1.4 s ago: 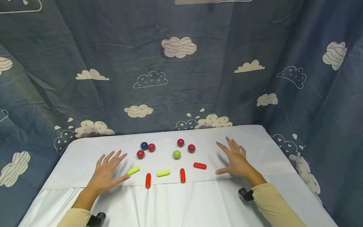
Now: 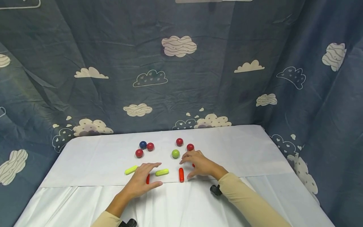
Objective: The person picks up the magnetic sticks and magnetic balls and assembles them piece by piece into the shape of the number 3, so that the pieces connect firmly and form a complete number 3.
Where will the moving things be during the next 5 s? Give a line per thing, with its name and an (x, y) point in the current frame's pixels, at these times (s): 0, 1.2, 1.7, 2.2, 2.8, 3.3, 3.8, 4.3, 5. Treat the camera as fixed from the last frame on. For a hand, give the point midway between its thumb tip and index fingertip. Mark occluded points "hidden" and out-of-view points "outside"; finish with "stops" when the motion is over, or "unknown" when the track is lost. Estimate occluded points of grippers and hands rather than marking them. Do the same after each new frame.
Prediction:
red magnetic stick: (181, 175) (181, 178) (180, 178) (181, 183) (180, 196) (178, 201) stops
left hand: (167, 172) (175, 178) (177, 178) (180, 185) (182, 194) (181, 202) stops
right hand: (189, 171) (187, 177) (187, 177) (188, 183) (187, 197) (186, 203) (185, 204) (185, 204) (191, 195)

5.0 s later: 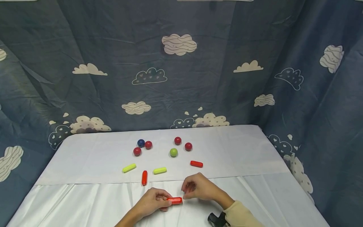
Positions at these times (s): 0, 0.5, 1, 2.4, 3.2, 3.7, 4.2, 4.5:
red magnetic ball: (188, 146) (188, 146) (188, 146) (190, 144) (193, 168) (190, 186) (189, 194) (186, 196)
right hand: (188, 193) (194, 162) (194, 146) (193, 144) (196, 168) (195, 186) (193, 195) (191, 196)

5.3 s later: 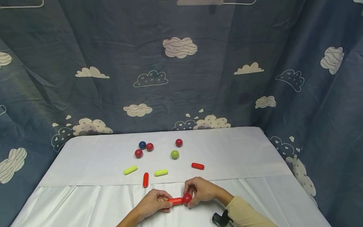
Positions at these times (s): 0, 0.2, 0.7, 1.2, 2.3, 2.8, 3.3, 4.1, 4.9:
red magnetic ball: (138, 154) (138, 154) (138, 154) (138, 154) (138, 154) (136, 151) (139, 160) (150, 185) (160, 202)
left hand: (179, 200) (179, 200) (164, 183) (142, 151) (145, 153) (144, 150) (146, 158) (158, 185) (168, 201)

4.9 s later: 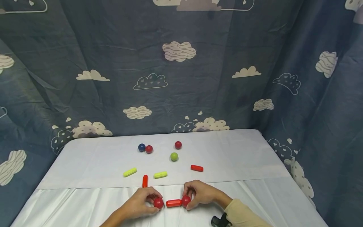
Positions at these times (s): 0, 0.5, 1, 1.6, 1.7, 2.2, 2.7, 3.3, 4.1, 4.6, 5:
left hand: (167, 203) (169, 204) (173, 203) (178, 202) (179, 201) (182, 202) stops
right hand: (190, 200) (190, 200) (190, 200) (190, 200) (190, 200) (190, 200) (190, 200) (196, 182) (198, 169) stops

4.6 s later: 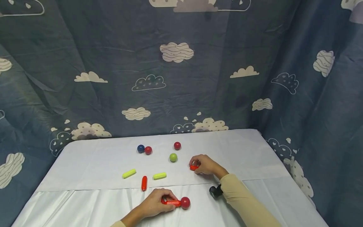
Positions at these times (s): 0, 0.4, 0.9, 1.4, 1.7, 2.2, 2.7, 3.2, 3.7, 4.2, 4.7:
red magnetic stick: (195, 168) (194, 167) (191, 175) (186, 182) (184, 186) stops
right hand: (197, 168) (197, 167) (193, 170) (188, 178) (187, 182) (187, 184) (187, 183) (190, 168) (185, 157) (178, 158) (176, 160)

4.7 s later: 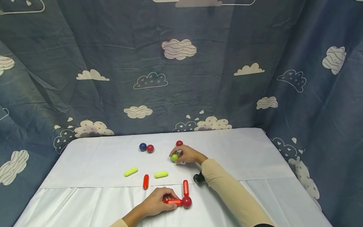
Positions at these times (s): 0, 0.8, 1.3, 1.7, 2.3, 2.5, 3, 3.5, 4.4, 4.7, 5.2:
green magnetic ball: (175, 158) (179, 158) (183, 162) (185, 165) (185, 171) (185, 173) (185, 175) stops
right hand: (178, 159) (183, 158) (185, 160) (187, 164) (187, 169) (187, 171) (188, 173) (187, 174) (187, 172) (183, 167) (170, 169)

